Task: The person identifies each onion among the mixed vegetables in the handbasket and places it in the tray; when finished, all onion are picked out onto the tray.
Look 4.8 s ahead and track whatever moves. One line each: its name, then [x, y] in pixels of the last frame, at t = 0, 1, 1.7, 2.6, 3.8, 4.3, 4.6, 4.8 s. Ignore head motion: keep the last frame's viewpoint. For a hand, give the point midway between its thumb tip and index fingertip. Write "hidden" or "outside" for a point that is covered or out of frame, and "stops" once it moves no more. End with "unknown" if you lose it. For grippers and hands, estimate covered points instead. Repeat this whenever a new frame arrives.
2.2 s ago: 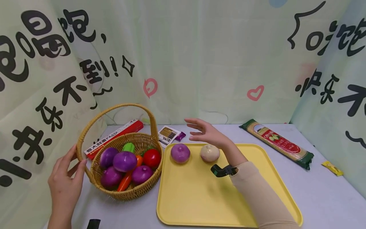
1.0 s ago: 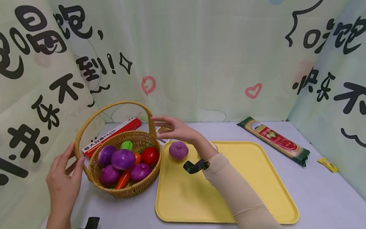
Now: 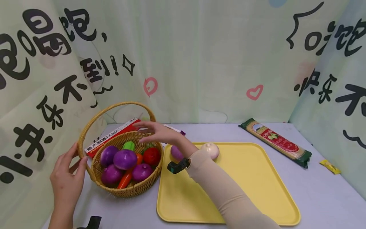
glossy purple onion: [125, 160] [125, 160] [125, 160] [125, 160] [128, 149] [140, 144] [146, 143] [149, 141]
right hand: [143, 133] [135, 137] [128, 141] [131, 156] [133, 147] [144, 142] [151, 141] [154, 139]

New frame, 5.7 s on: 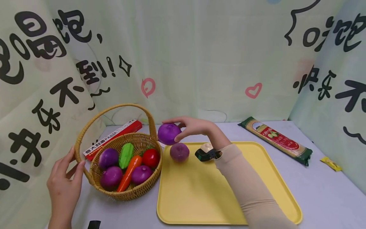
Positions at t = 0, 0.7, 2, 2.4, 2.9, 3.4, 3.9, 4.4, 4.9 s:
glossy purple onion: [169, 134] [189, 130] [221, 128] [228, 127] [237, 130] [242, 135] [243, 144] [244, 152] [245, 152]
right hand: [173, 132] [193, 129] [225, 127] [232, 125] [241, 128] [245, 134] [248, 142] [248, 149] [248, 148]

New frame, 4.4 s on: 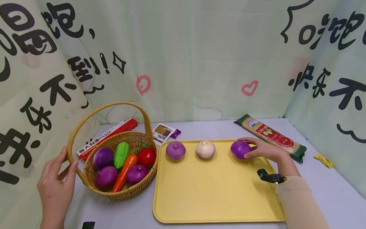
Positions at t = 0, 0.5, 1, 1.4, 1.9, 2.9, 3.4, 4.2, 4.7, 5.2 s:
right hand: [245, 147] [244, 146] [244, 146] [245, 145] [247, 143] [248, 136] [242, 130] [222, 124] [205, 124] [187, 125]

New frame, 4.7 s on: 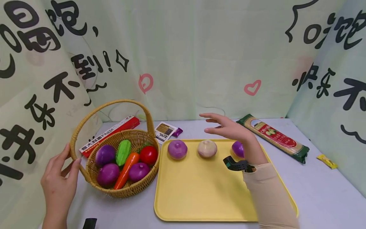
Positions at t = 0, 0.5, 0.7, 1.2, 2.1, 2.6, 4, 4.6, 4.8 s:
right hand: [207, 123] [189, 124] [183, 124] [165, 129] [136, 134] [123, 138] [111, 144] [109, 145] [108, 147]

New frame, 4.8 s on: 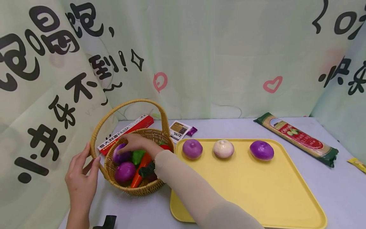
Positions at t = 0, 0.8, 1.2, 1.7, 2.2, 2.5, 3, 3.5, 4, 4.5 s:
purple onion with white base: [122, 154] [121, 153] [121, 150] [125, 141] [132, 136] [137, 136] [142, 134] [146, 133] [147, 132] [148, 131]
right hand: [124, 145] [124, 154] [125, 150] [128, 140] [136, 135] [140, 133] [148, 130] [153, 130] [153, 129] [154, 127]

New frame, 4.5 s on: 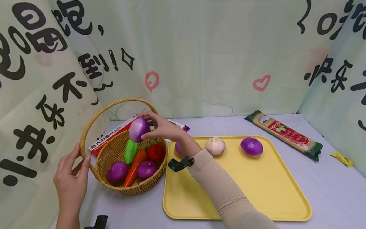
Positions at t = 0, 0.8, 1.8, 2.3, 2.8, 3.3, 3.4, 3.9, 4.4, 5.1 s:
purple onion with white base: [140, 130] [154, 127] [168, 129] [169, 127] [170, 127] [175, 127] [176, 128] [180, 129] [184, 135] [187, 143]
right hand: [146, 126] [158, 124] [172, 127] [173, 126] [174, 124] [178, 124] [179, 125] [183, 126] [186, 132] [191, 139]

